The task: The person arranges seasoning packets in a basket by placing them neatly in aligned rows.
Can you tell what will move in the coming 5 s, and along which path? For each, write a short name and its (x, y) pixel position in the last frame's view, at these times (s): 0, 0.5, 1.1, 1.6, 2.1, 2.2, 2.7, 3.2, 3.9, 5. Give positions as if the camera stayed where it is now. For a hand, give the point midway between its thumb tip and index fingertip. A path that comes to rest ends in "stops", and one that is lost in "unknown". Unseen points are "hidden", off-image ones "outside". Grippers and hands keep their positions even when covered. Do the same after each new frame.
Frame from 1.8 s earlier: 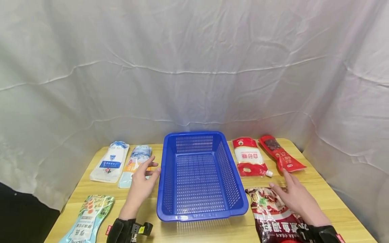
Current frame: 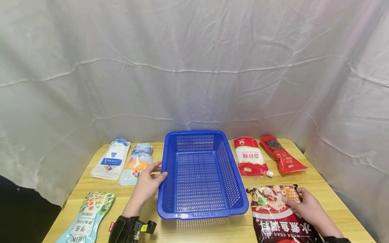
dark red fish seasoning packet: (278, 217) (281, 215) (283, 202) (277, 184) (246, 168) (240, 166) (217, 160) (204, 156) (194, 156) (188, 159)
left hand: (165, 167) (165, 167) (165, 167) (165, 167) (166, 167) (166, 167) (165, 165) (166, 152) (170, 148) (165, 149)
right hand: (288, 194) (293, 190) (297, 175) (292, 159) (267, 147) (263, 147) (243, 145) (232, 146) (220, 151) (224, 145)

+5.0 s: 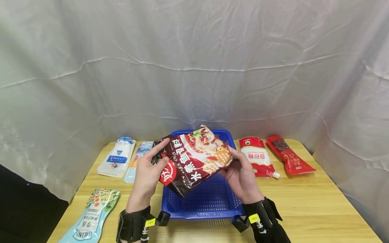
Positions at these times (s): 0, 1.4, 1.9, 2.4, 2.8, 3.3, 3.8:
dark red fish seasoning packet: (192, 159) (196, 159) (202, 144) (194, 144) (190, 145) (190, 150) (193, 156)
left hand: (169, 149) (164, 144) (179, 147) (190, 153) (186, 153) (183, 154) (184, 160)
right hand: (228, 146) (228, 150) (232, 145) (222, 150) (220, 150) (226, 148) (221, 157)

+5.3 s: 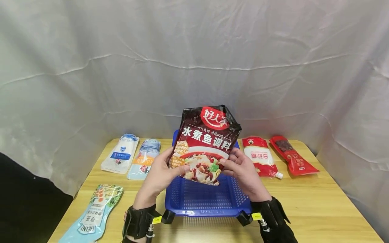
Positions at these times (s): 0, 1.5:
dark red fish seasoning packet: (204, 144) (209, 127)
left hand: (188, 156) (179, 156)
right hand: (224, 153) (227, 124)

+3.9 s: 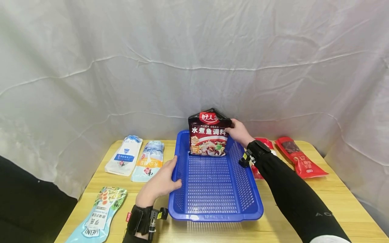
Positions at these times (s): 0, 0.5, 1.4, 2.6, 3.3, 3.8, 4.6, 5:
red and white sugar pouch with spout: (265, 158) (265, 158) (265, 158) (265, 159) (264, 159) (268, 159) (276, 153) (265, 150)
right hand: (226, 126) (236, 123) (278, 136) (270, 157) (271, 152) (277, 149) (287, 143) (277, 139)

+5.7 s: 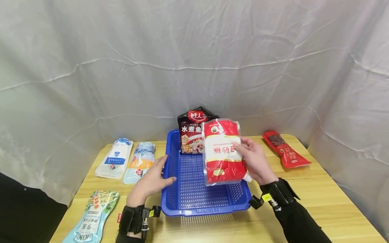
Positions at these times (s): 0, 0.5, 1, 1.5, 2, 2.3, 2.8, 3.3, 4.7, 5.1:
red and white sugar pouch with spout: (224, 151) (209, 158) (204, 161) (200, 167) (197, 167) (192, 165) (188, 159) (186, 154) (199, 156) (198, 162)
left hand: (173, 164) (170, 153) (183, 149) (187, 152) (181, 150) (178, 148) (172, 145) (170, 144) (173, 146) (175, 148)
right hand: (237, 140) (224, 147) (219, 150) (213, 154) (212, 153) (211, 153) (214, 152) (210, 155) (220, 153) (217, 156)

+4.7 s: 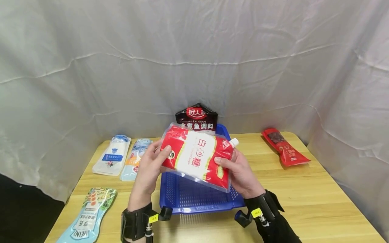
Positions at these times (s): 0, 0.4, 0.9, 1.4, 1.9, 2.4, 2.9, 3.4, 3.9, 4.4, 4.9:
red and white sugar pouch with spout: (197, 155) (195, 160) (192, 151) (196, 145) (202, 147) (203, 150) (206, 158) (204, 160) (203, 149) (206, 151) (200, 161)
left hand: (170, 144) (173, 146) (167, 142) (169, 141) (176, 143) (175, 144) (185, 155) (188, 156) (188, 150) (192, 153) (190, 154)
right hand: (218, 151) (215, 154) (221, 145) (225, 143) (220, 148) (221, 147) (224, 146) (222, 147) (218, 146) (220, 145) (216, 151)

